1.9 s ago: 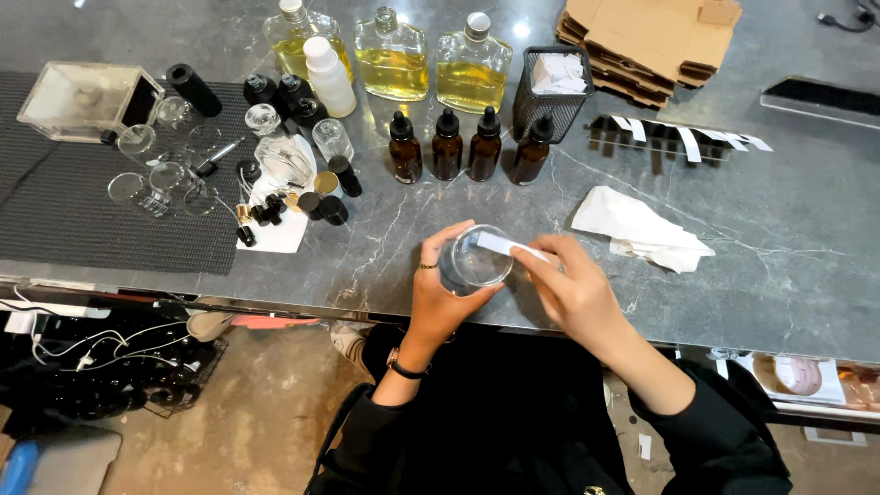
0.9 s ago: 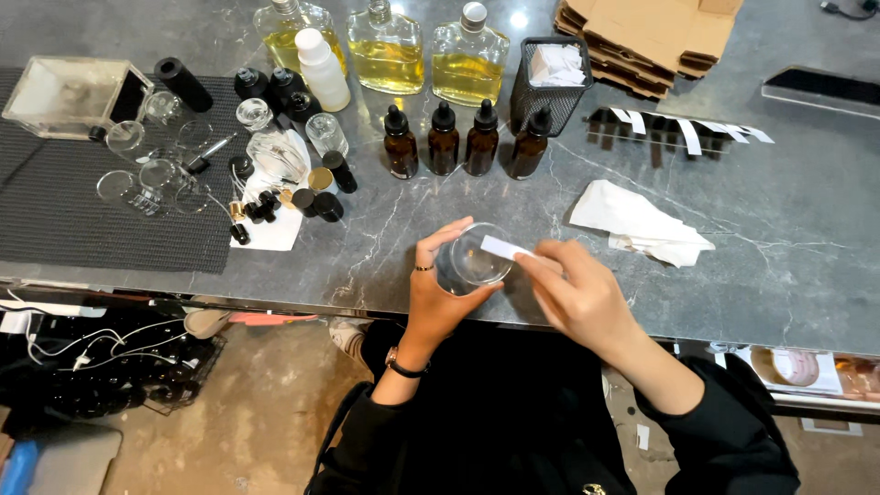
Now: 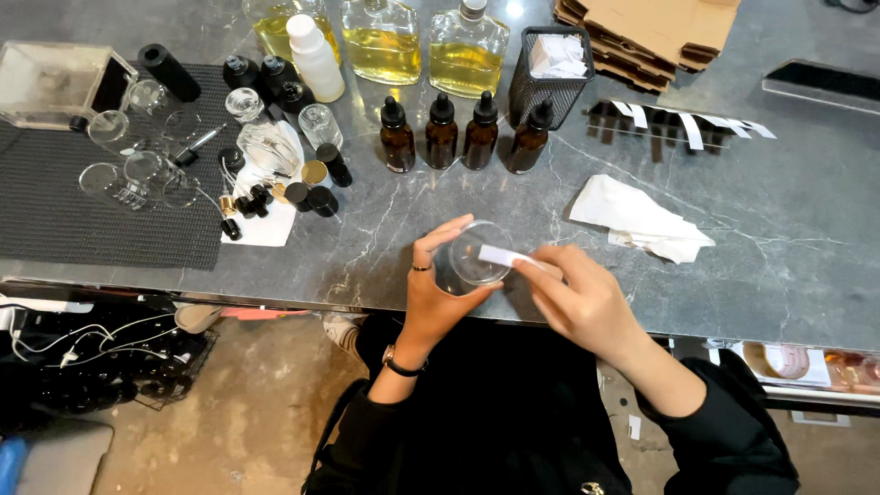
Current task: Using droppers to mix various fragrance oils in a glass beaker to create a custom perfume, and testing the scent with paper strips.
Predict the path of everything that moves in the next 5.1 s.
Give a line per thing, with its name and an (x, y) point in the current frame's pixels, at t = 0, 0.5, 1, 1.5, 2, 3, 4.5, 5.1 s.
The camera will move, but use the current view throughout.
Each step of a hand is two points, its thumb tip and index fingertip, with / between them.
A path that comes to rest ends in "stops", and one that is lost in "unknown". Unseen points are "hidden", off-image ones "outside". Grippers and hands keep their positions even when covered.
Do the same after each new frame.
white paper test strip: (506, 257) (507, 257) (508, 251) (504, 251) (510, 255) (773, 89) (637, 92) (623, 102)
left hand: (507, 282)/(459, 235) (508, 283)/(462, 235) (507, 284)/(463, 236) (505, 282)/(458, 234) (504, 281)/(456, 235) (503, 278)/(470, 219) stops
right hand: (530, 278)/(518, 268) (532, 279)/(520, 266) (531, 269)/(521, 260) (527, 270)/(514, 260) (541, 264)/(518, 257) (745, 87)/(748, 77) (628, 94)/(621, 83) (623, 105)/(609, 100)

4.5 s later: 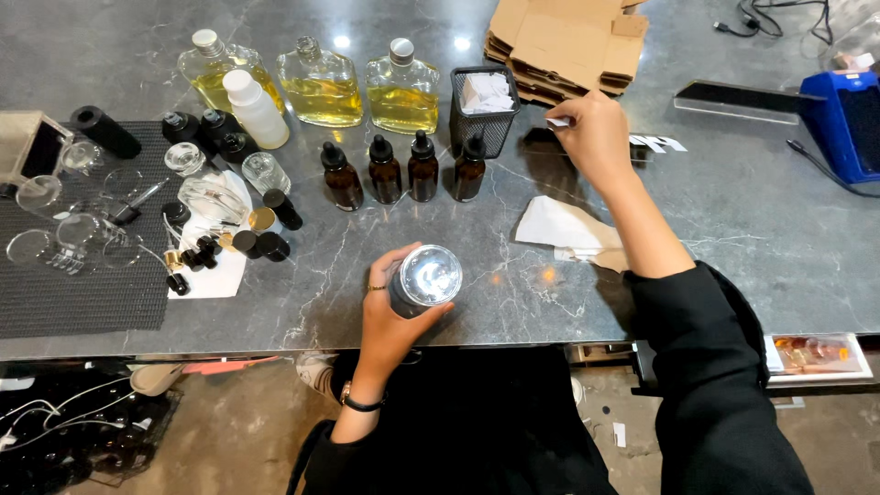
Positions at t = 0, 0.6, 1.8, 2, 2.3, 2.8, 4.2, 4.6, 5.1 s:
clear glass beaker: (426, 279) (427, 280) (422, 283) (432, 281) (426, 284) (415, 290) (424, 285) (435, 298) (434, 299)
white paper test strip: (558, 122) (549, 131) (540, 146) stops
white tissue: (567, 230) (567, 230) (532, 252) (515, 254) (423, 311) (439, 307) (453, 277) (447, 272) (450, 271)
left hand: (450, 304)/(411, 251) (452, 306)/(413, 253) (443, 307)/(418, 246) (435, 294)/(427, 241) (446, 300)/(434, 257) (440, 297)/(420, 248) (449, 308)/(431, 252) (462, 320)/(439, 258) (463, 325)/(440, 258)
right hand: (555, 123)/(547, 114) (553, 132)/(540, 129) (561, 267)/(533, 244) (547, 274)/(517, 244) (481, 295)/(428, 280) (480, 309)/(438, 288) (487, 281)/(454, 281) stops

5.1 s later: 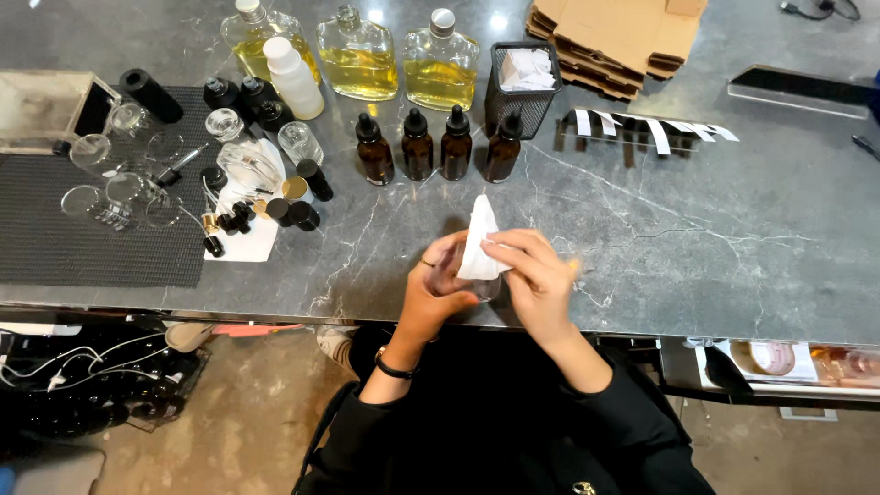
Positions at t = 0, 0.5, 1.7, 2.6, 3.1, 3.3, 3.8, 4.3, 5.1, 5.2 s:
clear glass beaker: (461, 275) (471, 287) (469, 257) (471, 245) stops
white tissue: (481, 243) (475, 244) (572, 224) (622, 244) stops
amber glass bottle: (502, 155) (502, 155) (502, 155) (502, 155) (499, 158) (485, 176) (457, 232) (452, 238) (449, 232) (447, 232)
black-capped glass dropper: (510, 125) (510, 125) (510, 125) (510, 125) (511, 129) (516, 153) (498, 222) (492, 231) (556, 213) (562, 212)
left hand: (488, 302)/(468, 235) (492, 315)/(469, 243) (496, 283)/(442, 223) (495, 266)/(457, 207) (499, 276)/(457, 203) (498, 263)/(446, 198) (468, 245)/(449, 206) (456, 247)/(449, 218) (448, 247)/(447, 214) (444, 248)/(442, 213)
right hand: (513, 256)/(484, 255) (517, 262)/(482, 256) (607, 236)/(592, 237) (505, 61)/(511, 66) (510, 148)/(510, 135) (508, 173)/(506, 156) (510, 225)/(481, 195) (510, 227)/(502, 210) (574, 213)/(580, 200) (581, 213)/(587, 200)

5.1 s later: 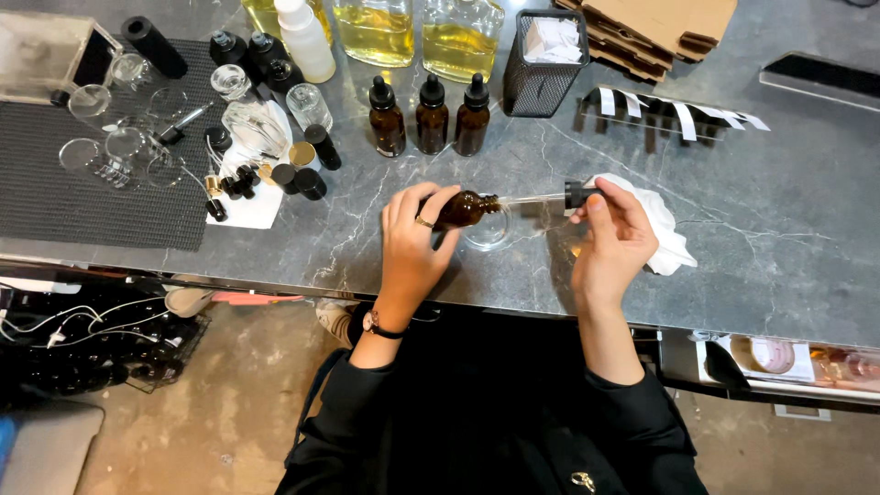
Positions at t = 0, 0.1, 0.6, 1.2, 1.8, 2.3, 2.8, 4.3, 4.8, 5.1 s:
amber glass bottle: (461, 209) (458, 208) (439, 203) (439, 205) (445, 207) (514, 136) (527, 123) stops
amber glass bottle: (388, 127) (388, 127) (388, 127) (388, 127) (388, 127) (388, 127) (389, 125) (448, 223) (418, 208) (417, 208)
black-capped glass dropper: (573, 195) (580, 195) (567, 200) (576, 186) (481, 188) (541, 107) (538, 89) (536, 96) stops
black-capped glass dropper: (381, 94) (381, 94) (381, 94) (381, 94) (381, 94) (381, 94) (385, 92) (554, 225) (571, 227) (566, 227)
left hand: (458, 225)/(458, 190) (453, 225)/(453, 189) (443, 222)/(433, 186) (444, 222)/(434, 187) (459, 224)/(444, 187) (427, 176)/(384, 128) (407, 138)/(378, 105) (442, 234)/(450, 202) (429, 219)/(417, 186) (430, 219)/(415, 188)
right hand: (591, 197)/(598, 184) (598, 197)/(605, 185) (587, 201)/(594, 190) (597, 185)/(605, 175) (467, 207)/(499, 145) (501, 142)/(559, 39) (510, 124)/(569, 42) (567, 228)/(573, 213) (584, 231)/(594, 217) (580, 232)/(588, 219)

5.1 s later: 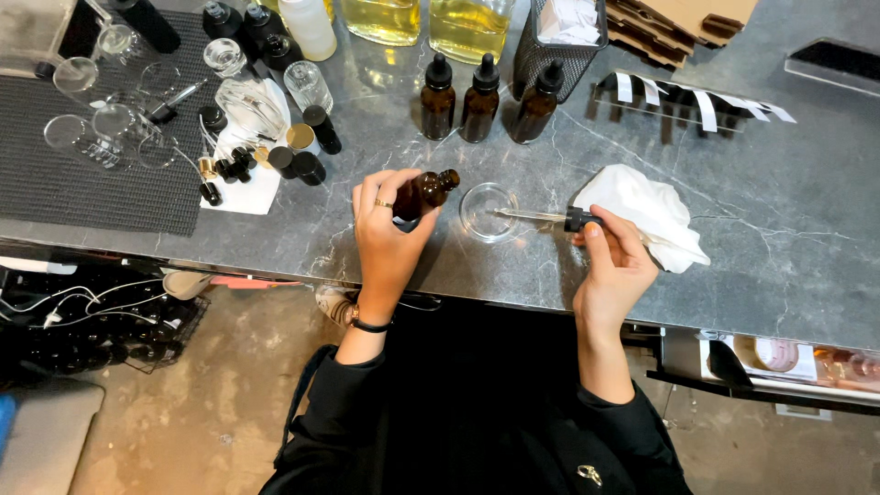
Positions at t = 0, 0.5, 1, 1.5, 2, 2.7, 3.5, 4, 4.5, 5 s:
amber glass bottle: (419, 195) (418, 197) (419, 196) (420, 198) (430, 195) (397, 112) stops
amber glass bottle: (478, 110) (478, 110) (478, 110) (478, 110) (478, 110) (478, 110) (493, 115) (480, 164) (488, 178) (478, 171)
black-capped glass dropper: (575, 219) (574, 220) (573, 219) (573, 221) (562, 187) (390, 71) stops
black-capped glass dropper: (485, 73) (485, 73) (485, 73) (485, 73) (485, 73) (485, 73) (532, 81) (532, 162) (546, 187) (617, 211)
left hand: (433, 207)/(418, 174) (433, 208)/(417, 176) (434, 211)/(415, 177) (434, 213)/(417, 179) (438, 213)/(427, 177) (423, 126)/(388, 90) (414, 125)/(364, 66) (476, 179)/(475, 140) (468, 188)/(483, 161) (466, 182)/(470, 146)
right hand: (589, 225)/(598, 211) (588, 224)/(596, 211) (587, 225)/(595, 212) (586, 225)/(594, 212) (579, 191)/(587, 176) (491, 92)/(494, 33) (508, 97)/(507, 51) (538, 175)/(540, 114) (555, 192)/(563, 189) (638, 217)/(642, 210)

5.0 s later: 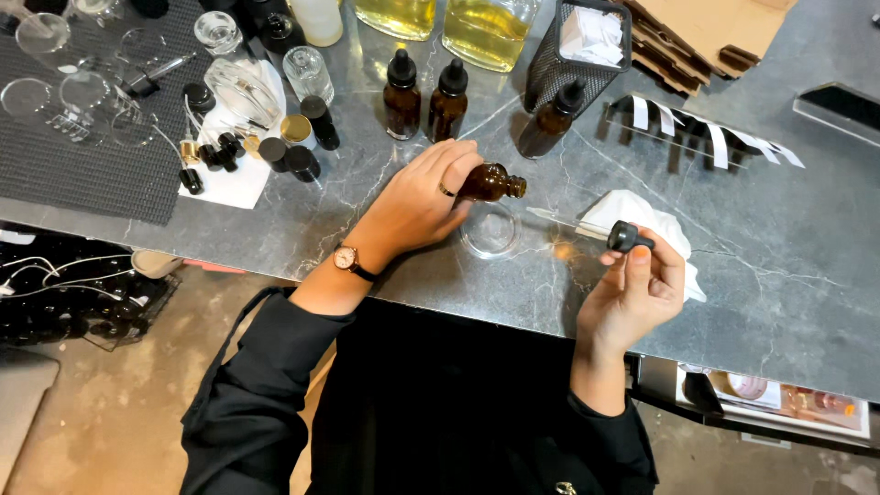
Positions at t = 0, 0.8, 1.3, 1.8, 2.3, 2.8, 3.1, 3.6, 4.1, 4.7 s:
amber glass bottle: (485, 182) (478, 172) (476, 171) (487, 177) (505, 135) (503, 129) (504, 129) (510, 126) stops
black-capped glass dropper: (623, 237) (590, 246) (616, 228) (556, 190) (523, 109) (521, 102) stops
left hand: (471, 191)/(480, 155) (469, 177)/(473, 147) (471, 181)/(474, 149) (477, 193)/(488, 155) (511, 166)/(509, 115) (509, 150)/(507, 98) (511, 152)/(508, 95) (511, 156)/(505, 83) (503, 151)/(486, 120) (499, 143)/(478, 144)
right hand: (644, 246)/(648, 237) (604, 251)/(613, 244) (635, 234)/(642, 226) (577, 197)/(590, 185) (666, 100)/(660, 83) (572, 35)/(567, 24) (591, 33)/(585, 38) (620, 11)/(609, 12) (612, 50)/(611, 35) (615, 47)/(623, 51)

